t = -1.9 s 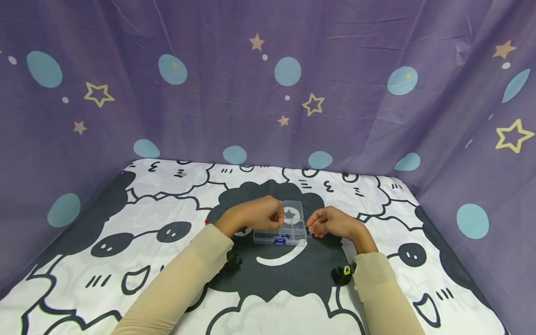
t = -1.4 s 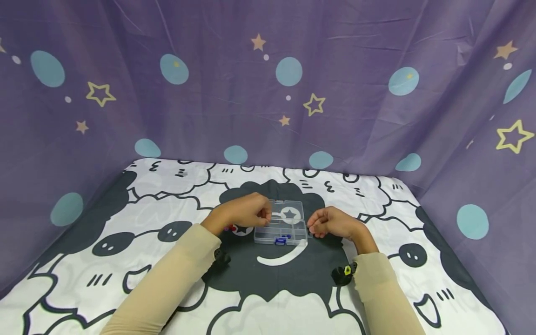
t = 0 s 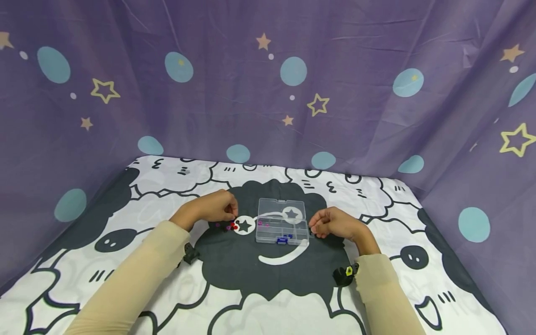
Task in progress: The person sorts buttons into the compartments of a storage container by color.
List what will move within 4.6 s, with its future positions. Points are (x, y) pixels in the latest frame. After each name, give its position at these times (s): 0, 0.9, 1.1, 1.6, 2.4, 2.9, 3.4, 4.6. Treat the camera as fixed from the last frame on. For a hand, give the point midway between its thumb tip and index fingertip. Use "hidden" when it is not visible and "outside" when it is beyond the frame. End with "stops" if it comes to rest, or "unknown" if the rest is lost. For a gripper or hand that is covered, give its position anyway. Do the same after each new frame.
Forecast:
blue button: hidden (233, 222) (233, 222) (231, 221) (236, 217) (244, 216) (253, 216) (274, 221)
left hand: (228, 218) (225, 220) (224, 221) (222, 221) (228, 216) (235, 216) (243, 216) (265, 221)

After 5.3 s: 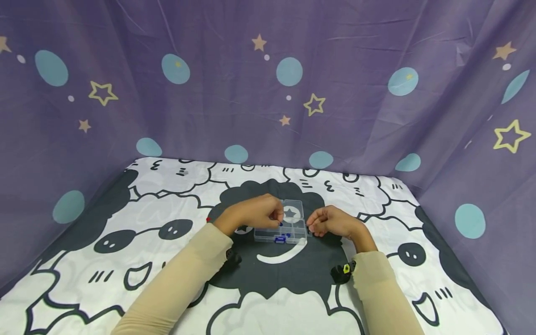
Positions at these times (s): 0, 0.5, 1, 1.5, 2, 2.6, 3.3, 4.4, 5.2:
blue button: (281, 224) (284, 226) (288, 234) stops
left hand: (271, 223) (275, 226) (274, 226) (262, 221) (248, 220) (225, 221) (219, 228) (218, 227) (222, 222)

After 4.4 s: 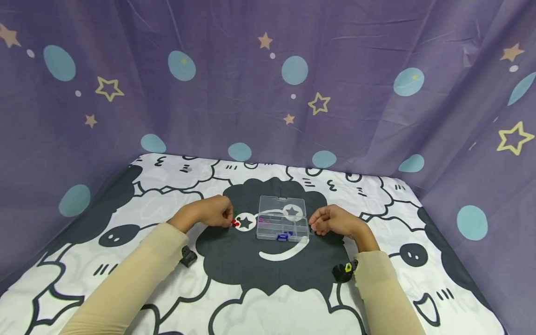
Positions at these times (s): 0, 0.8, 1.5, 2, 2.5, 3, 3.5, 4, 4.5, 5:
purple button: (230, 224) (233, 221) (245, 215) (259, 215) (266, 216) (270, 221) stops
left hand: (221, 224) (225, 219) (238, 213) (251, 213) (258, 213) (255, 212) (240, 212) (225, 215) (213, 219) (210, 222)

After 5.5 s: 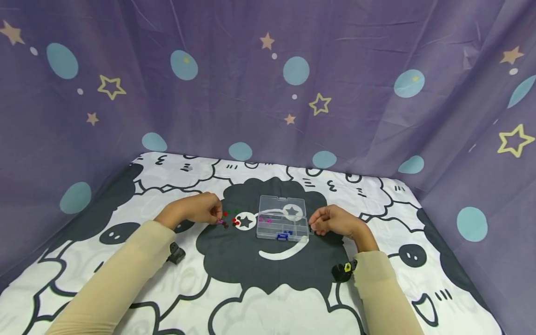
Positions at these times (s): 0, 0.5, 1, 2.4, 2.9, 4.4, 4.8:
purple button: (219, 221) (221, 221) (220, 223) (239, 214) (253, 215) (265, 219) (265, 219)
left hand: (211, 221) (213, 222) (209, 222) (230, 213) (244, 213) (244, 213) (235, 212)

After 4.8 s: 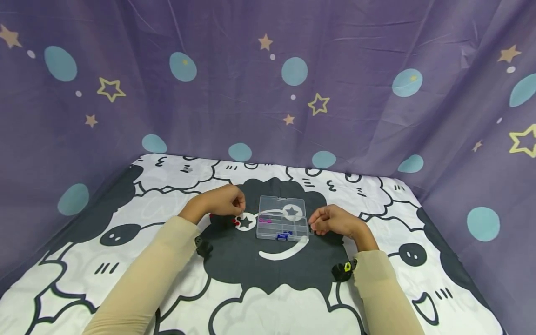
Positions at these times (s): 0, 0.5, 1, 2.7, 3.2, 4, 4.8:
red button: hidden hidden (212, 216) (210, 215) (212, 213) (228, 210) (247, 210)
left hand: (234, 213) (223, 212) (207, 212) (201, 215) (204, 212) (220, 209) (239, 209)

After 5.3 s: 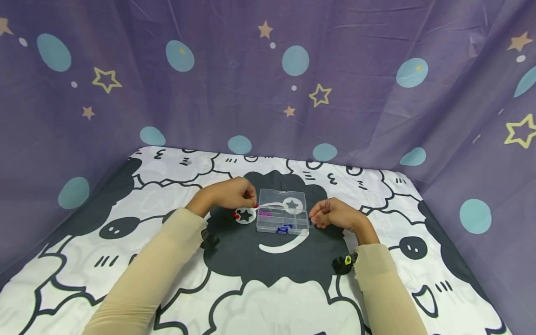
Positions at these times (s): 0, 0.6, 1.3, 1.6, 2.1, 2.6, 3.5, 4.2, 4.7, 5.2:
red button: (255, 206) (272, 210) (291, 212) (296, 213) stops
left hand: (246, 205) (261, 208) (282, 211) (286, 211) (287, 209) (268, 203) (231, 199) (218, 203) (216, 206) (216, 208)

